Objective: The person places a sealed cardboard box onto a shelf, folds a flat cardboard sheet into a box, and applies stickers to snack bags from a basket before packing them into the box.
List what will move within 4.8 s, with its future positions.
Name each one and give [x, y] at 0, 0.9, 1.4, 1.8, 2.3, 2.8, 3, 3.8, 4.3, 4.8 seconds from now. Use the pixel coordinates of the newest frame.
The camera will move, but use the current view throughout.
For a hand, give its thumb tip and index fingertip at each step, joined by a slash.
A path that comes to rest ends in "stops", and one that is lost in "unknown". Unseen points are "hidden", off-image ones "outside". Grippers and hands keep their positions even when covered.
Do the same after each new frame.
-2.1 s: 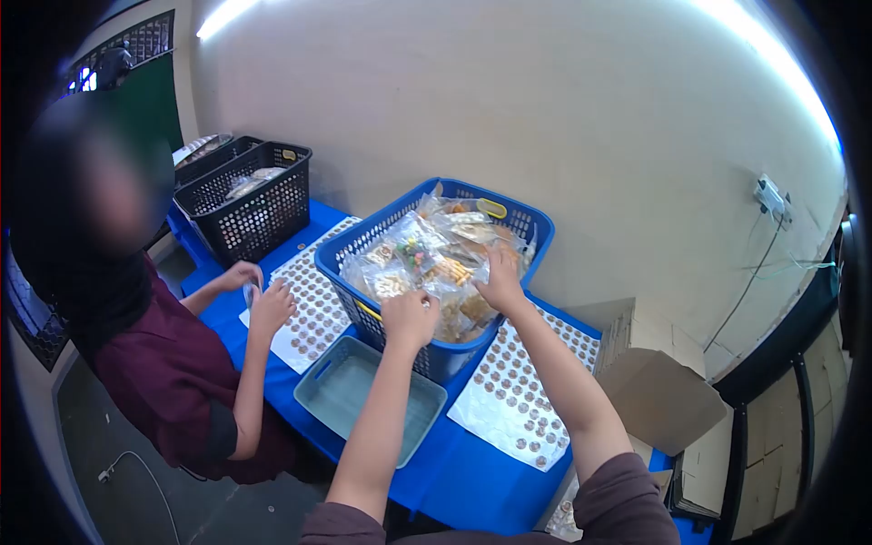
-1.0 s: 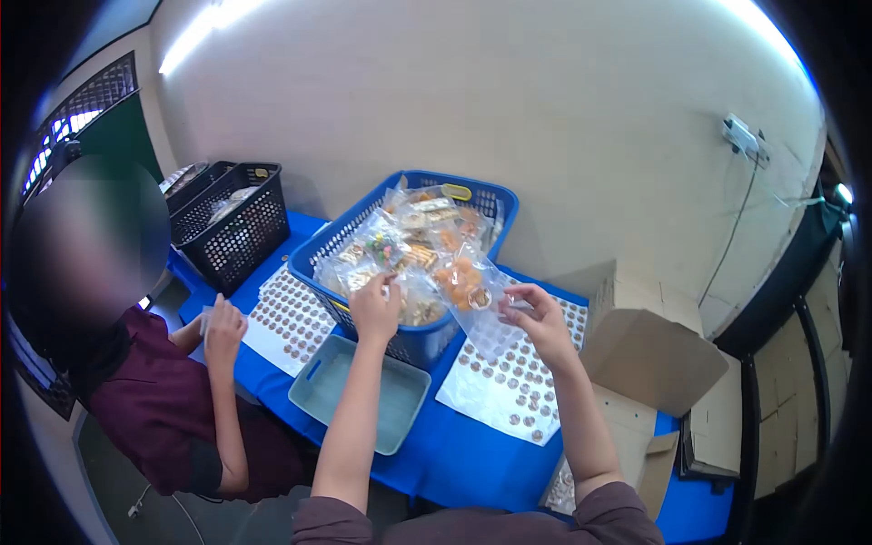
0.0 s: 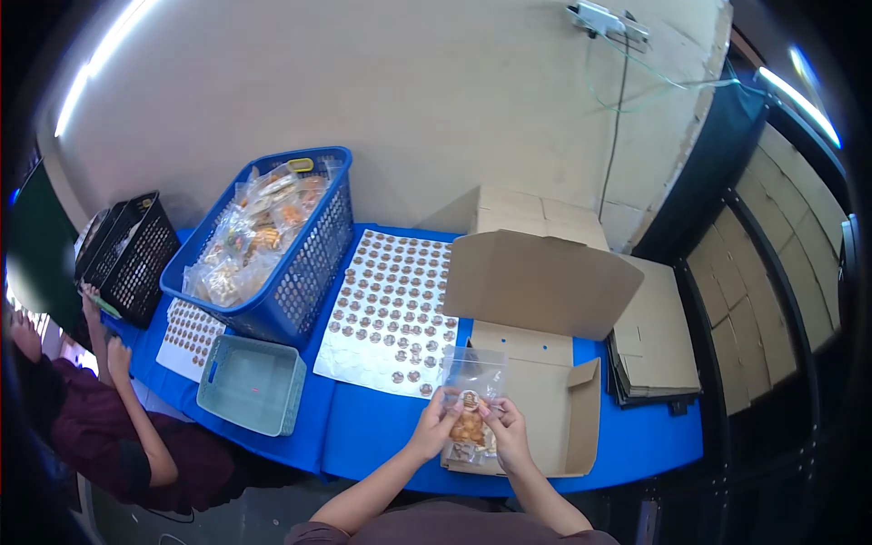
clear bag of round orange snacks: [470, 409] [504, 442] [513, 448] [513, 443] [473, 437] [486, 431] [470, 453] [479, 439] [488, 426] [468, 417]
left hand: [463, 405]/[462, 395] [487, 418]/[490, 409] [499, 438]/[498, 423] [511, 448]/[505, 426] [472, 410]/[483, 411] [474, 417]/[478, 394] [479, 426]/[484, 412] [488, 425]/[495, 421] [466, 412]/[479, 411] [470, 416]/[476, 402]
right hand: [483, 411]/[485, 396] [502, 410]/[490, 404] [505, 434]/[501, 423] [535, 410]/[533, 408] [484, 423]/[480, 407] [530, 404]/[524, 402] [510, 425]/[504, 426] [488, 423]/[494, 414] [532, 389]/[519, 388] [485, 399]/[486, 378]

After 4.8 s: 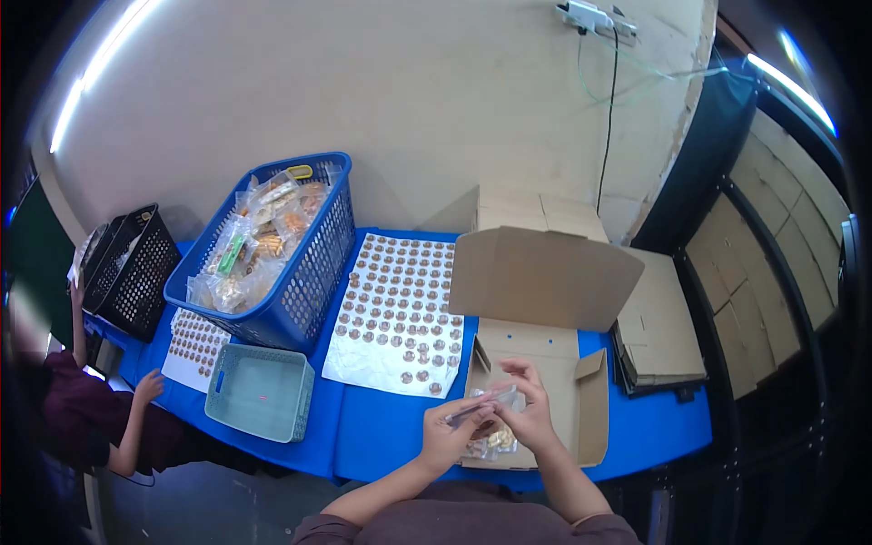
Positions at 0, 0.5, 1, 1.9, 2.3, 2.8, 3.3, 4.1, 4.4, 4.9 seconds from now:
clear bag of round orange snacks: [485, 406] [500, 411] [495, 414] [534, 417] [532, 421] [543, 408] [516, 434] [516, 434] [516, 434] hidden
left hand: [484, 409]/[489, 395] [488, 415]/[500, 386] [497, 412]/[494, 393] [496, 454]/[493, 446] [497, 452]/[502, 436] [499, 454]/[504, 440] [505, 443]/[509, 415] [267, 295]/[264, 298] [270, 296]/[269, 301] [227, 293]/[230, 297]
right hand: [498, 390]/[498, 370] [534, 374]/[514, 371] [503, 394]/[498, 386] [542, 420]/[552, 398] [542, 420]/[551, 399] [555, 409]/[559, 394] [544, 436]/[555, 442] [492, 389]/[467, 369] [330, 364]/[309, 351] [250, 262]/[244, 260]

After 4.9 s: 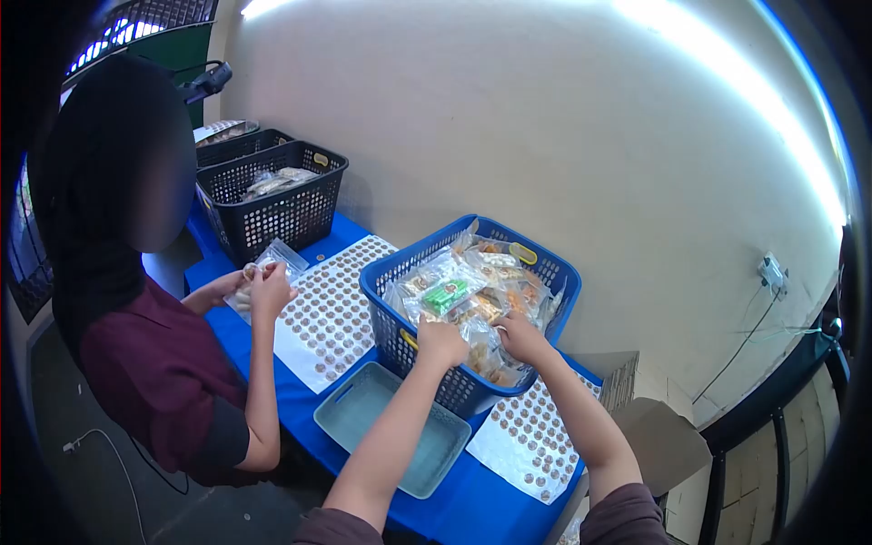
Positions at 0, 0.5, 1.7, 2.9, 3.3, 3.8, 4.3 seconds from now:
clear bag of yellow snack sticks: [485, 305] hidden [523, 241] [426, 305] [463, 282] [496, 271] [488, 299]
clear bag of green snack sticks: [444, 292] [444, 292] [444, 292] hidden hidden [476, 296] [467, 352]
left hand: [457, 340]/[447, 341] [460, 339]/[451, 340] [469, 332]/[461, 331] [468, 315]/[455, 328] [465, 322]/[454, 330] stops
right hand: [505, 332]/[496, 323] [490, 304]/[487, 295] [542, 266]/[534, 262] [447, 321]/[459, 291] [478, 287]/[500, 268] [519, 279]/[511, 277] [512, 295]/[512, 291]

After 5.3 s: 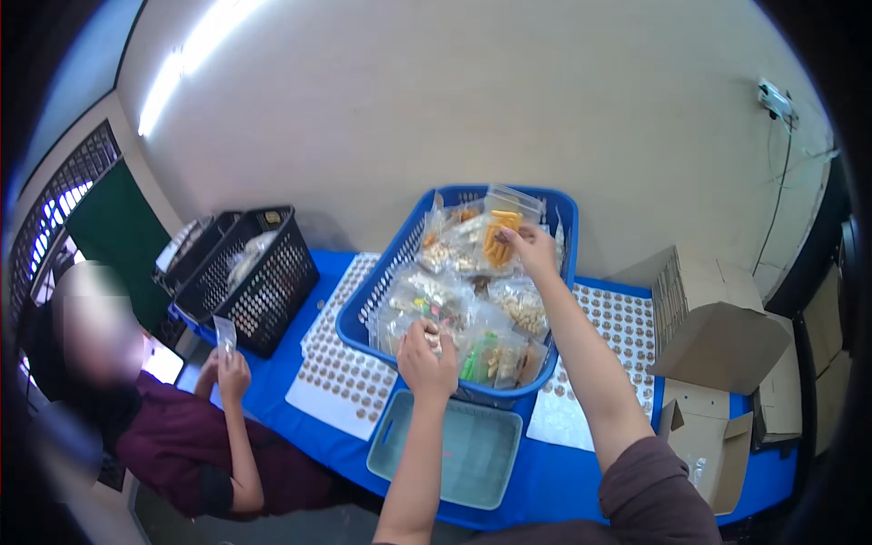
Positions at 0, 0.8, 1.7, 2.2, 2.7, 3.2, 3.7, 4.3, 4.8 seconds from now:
clear bag of yellow snack sticks: [504, 232] [709, 420] [727, 480] [717, 477] [726, 474] [724, 481] [718, 489] [728, 483] [735, 481]
left hand: [445, 335]/[435, 335] [580, 476]/[564, 450] [733, 473]/[728, 468] [716, 468]/[714, 467] [732, 474]/[722, 466] [729, 488]/[721, 468] [716, 467]/[716, 468] [734, 481]/[730, 463] [724, 473]/[721, 467]
right hand: [504, 235]/[510, 234] [719, 419]/[717, 409] [740, 470]/[730, 465] [730, 467]/[715, 465] [733, 472]/[719, 469] [738, 462]/[732, 464] [742, 475]/[729, 474] [736, 473]/[746, 448] [758, 442]/[749, 443]

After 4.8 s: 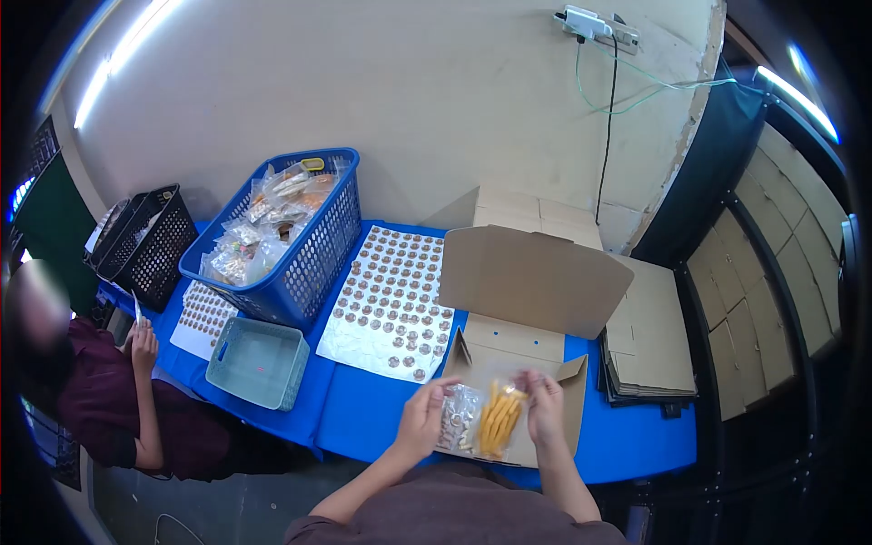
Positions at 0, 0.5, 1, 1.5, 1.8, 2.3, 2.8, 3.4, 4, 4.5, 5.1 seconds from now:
clear bag of yellow snack sticks: [500, 417] [470, 414] [485, 425] [474, 405] [549, 385] [522, 429] [514, 434] [516, 429] stops
left hand: [448, 393]/[460, 390] [472, 414]/[475, 400] [471, 416]/[483, 402] [463, 402]/[472, 394] [463, 408]/[465, 398] [487, 454]/[495, 442] [483, 450]/[488, 440] [451, 436]/[461, 426] [246, 334]/[235, 318] [211, 235]/[209, 226] [226, 242]/[221, 243]
right hand: [532, 374]/[518, 374] [475, 396]/[480, 384] [515, 386]/[496, 389] [487, 393]/[477, 384] [555, 372]/[553, 369] [529, 419]/[538, 412] [513, 442]/[537, 425] [506, 439]/[521, 407] [498, 375]/[532, 343] [266, 222]/[269, 179] [245, 270]/[253, 267]

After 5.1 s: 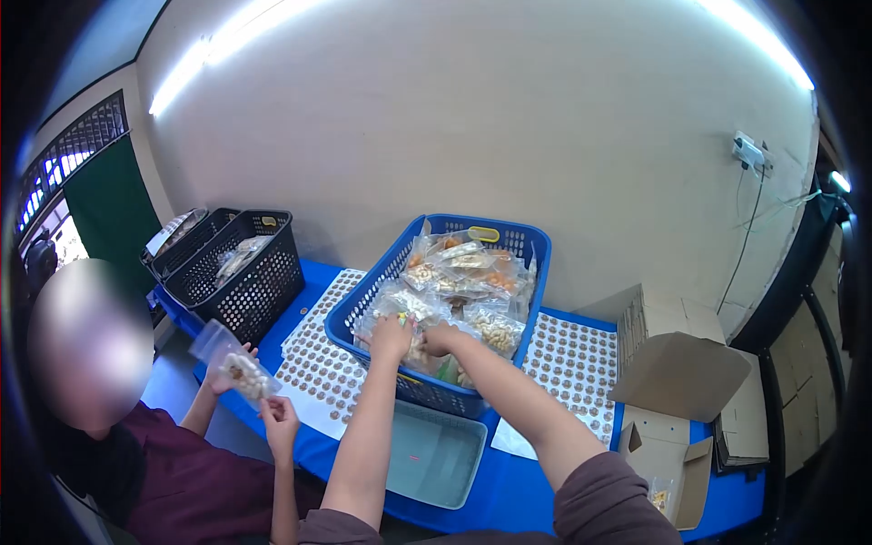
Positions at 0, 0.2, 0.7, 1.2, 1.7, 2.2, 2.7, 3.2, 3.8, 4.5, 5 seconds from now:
clear bag of multicolored candies: [409, 315] [420, 313] [441, 304] [450, 270] [401, 304] [410, 311] [563, 426] [680, 473] [689, 471] [701, 470] [704, 467]
left hand: [412, 317]/[394, 313] [408, 309]/[388, 298] [409, 322]/[399, 321] [410, 310]/[400, 322] [409, 305]/[391, 302] [413, 312]/[406, 312] [571, 440]/[566, 429] [683, 478]/[676, 471] [688, 473]/[680, 468] [698, 480]/[693, 464] [688, 466]/[690, 463]
right hand: [422, 350]/[427, 346] [425, 335]/[430, 337] [459, 292]/[458, 290] [462, 290]/[459, 280] [447, 312]/[438, 309] [426, 312]/[421, 312] [578, 432]/[572, 421] [683, 482]/[683, 467] [698, 474]/[687, 466] [710, 465]/[700, 459] [715, 467]/[708, 463]

